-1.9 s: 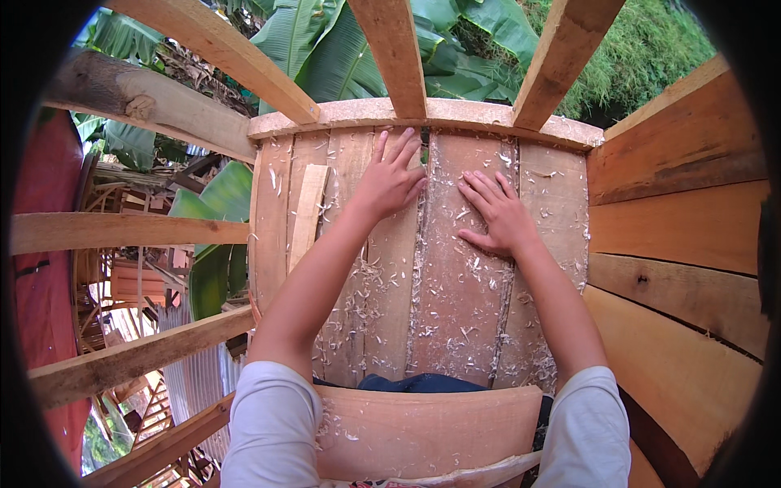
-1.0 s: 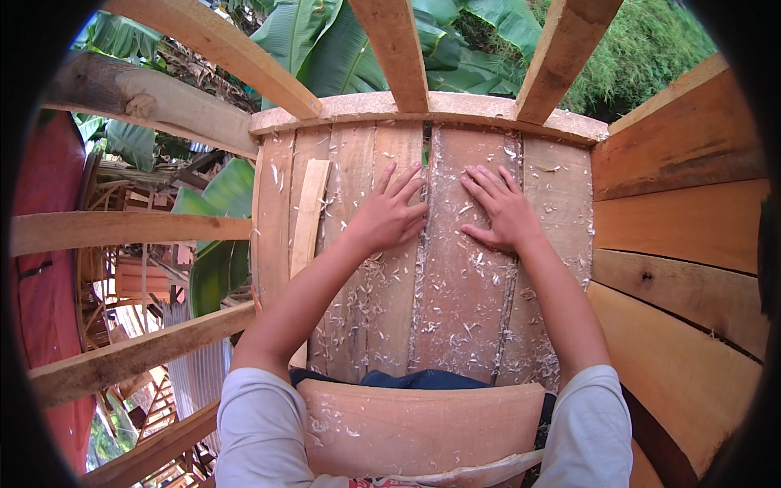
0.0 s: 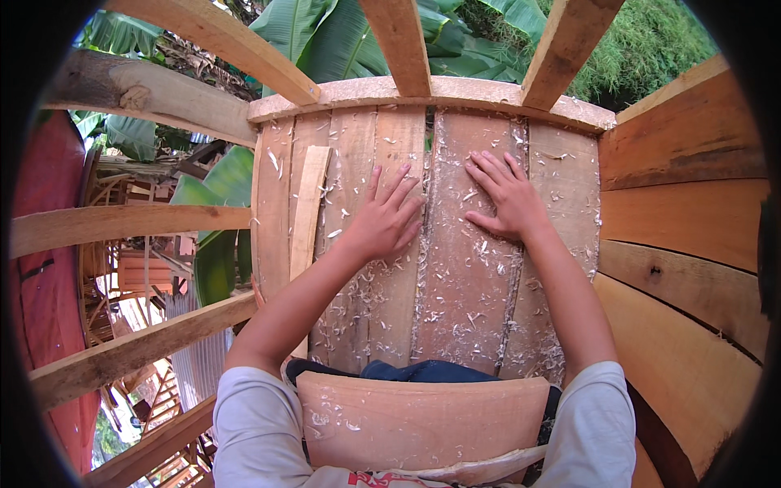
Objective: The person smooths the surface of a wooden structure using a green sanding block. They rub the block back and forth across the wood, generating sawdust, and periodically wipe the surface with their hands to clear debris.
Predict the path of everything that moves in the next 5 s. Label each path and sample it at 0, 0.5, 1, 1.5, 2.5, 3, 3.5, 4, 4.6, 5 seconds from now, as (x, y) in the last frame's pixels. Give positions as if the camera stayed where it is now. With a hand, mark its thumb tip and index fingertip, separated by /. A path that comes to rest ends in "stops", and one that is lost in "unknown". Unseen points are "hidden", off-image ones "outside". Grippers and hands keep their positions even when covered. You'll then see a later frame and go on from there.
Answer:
left hand: (419, 222)/(418, 206) (423, 220)/(421, 211) (421, 214)/(421, 203) (404, 237)/(392, 183) (411, 234)/(402, 183) stops

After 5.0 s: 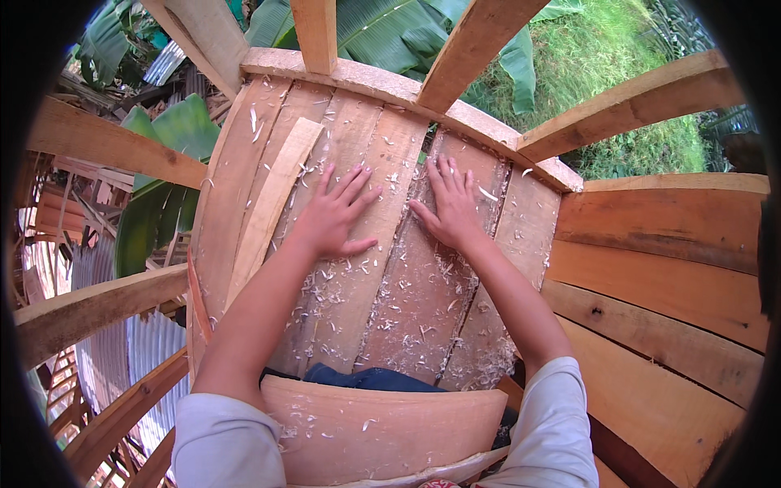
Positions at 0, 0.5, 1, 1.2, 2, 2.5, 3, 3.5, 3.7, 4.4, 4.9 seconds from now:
right hand: (413, 202)/(434, 162) (463, 208)/(493, 179) (402, 178)/(434, 140) (414, 188)/(433, 162) (408, 203)/(420, 173) (459, 275)/(475, 283) (443, 207)/(455, 210) (416, 216)/(428, 215) (418, 263)/(430, 262) (433, 185)/(447, 157) (404, 192)/(414, 152)

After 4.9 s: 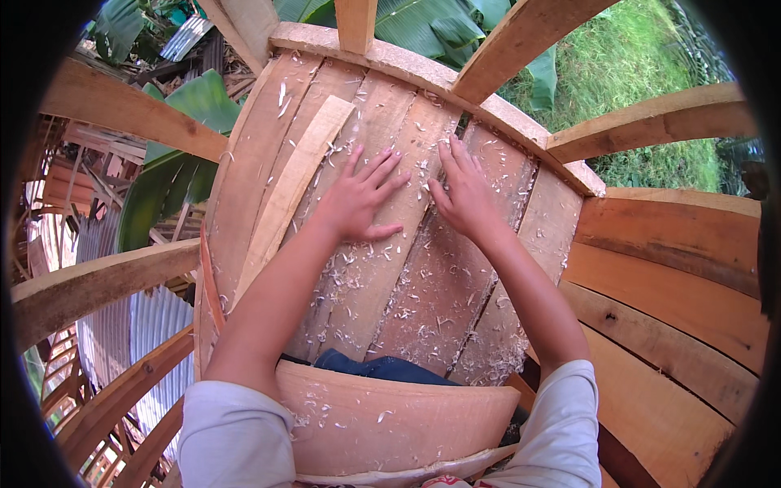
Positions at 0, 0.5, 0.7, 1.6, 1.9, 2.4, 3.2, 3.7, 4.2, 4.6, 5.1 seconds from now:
narrow pale wooden strip: (281, 201) (281, 201) (281, 201) (281, 208) (270, 200) (233, 212) (246, 199) stops
left hand: (400, 225)/(409, 171) (399, 224)/(408, 172) (414, 196)/(405, 147) (316, 185)/(292, 141) (298, 174)/(270, 157) (254, 176)/(223, 157) (383, 99)/(346, 68) (344, 77)/(319, 70) (353, 87)/(333, 68) (379, 96)/(368, 67) (366, 240)/(383, 186)
right hand: (431, 180)/(444, 141) (466, 218)/(477, 178) (475, 231)/(487, 194) stops

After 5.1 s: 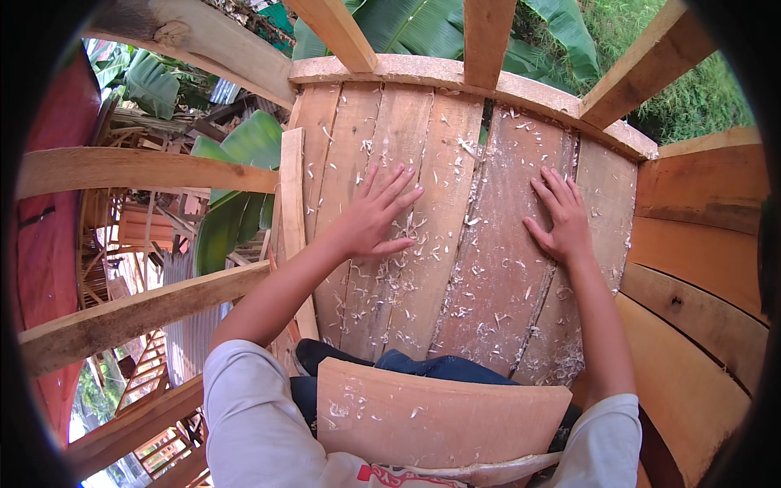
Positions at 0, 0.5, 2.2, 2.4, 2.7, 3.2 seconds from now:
left hand: (414, 244)/(422, 190) (442, 249)/(463, 211) (497, 174)/(483, 124) (501, 167)/(498, 120) (513, 166)/(501, 118) (500, 154)/(489, 101)

